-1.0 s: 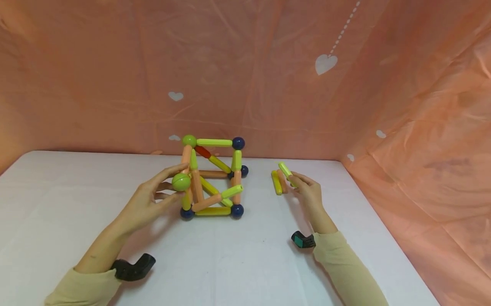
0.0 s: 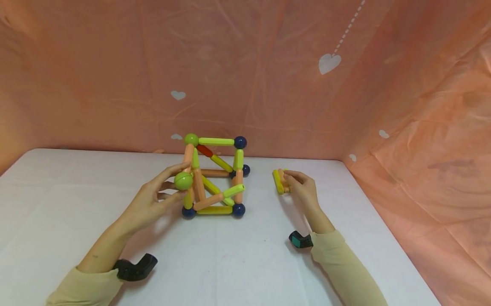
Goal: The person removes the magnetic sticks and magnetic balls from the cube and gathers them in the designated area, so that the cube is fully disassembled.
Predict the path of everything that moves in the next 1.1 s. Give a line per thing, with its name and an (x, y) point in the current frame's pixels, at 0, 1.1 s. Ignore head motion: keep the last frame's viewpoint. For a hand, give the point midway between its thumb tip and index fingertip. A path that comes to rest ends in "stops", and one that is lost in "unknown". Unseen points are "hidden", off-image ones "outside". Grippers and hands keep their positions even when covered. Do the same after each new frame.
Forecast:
right hand: (282, 174) (241, 180)

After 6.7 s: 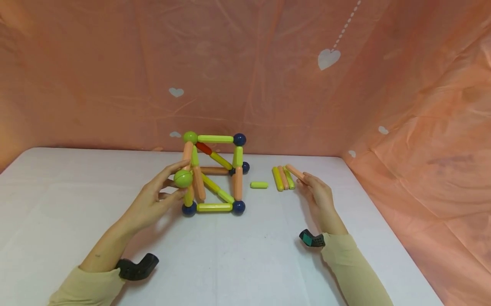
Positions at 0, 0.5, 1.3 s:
right hand: (302, 175) (300, 176) (291, 167)

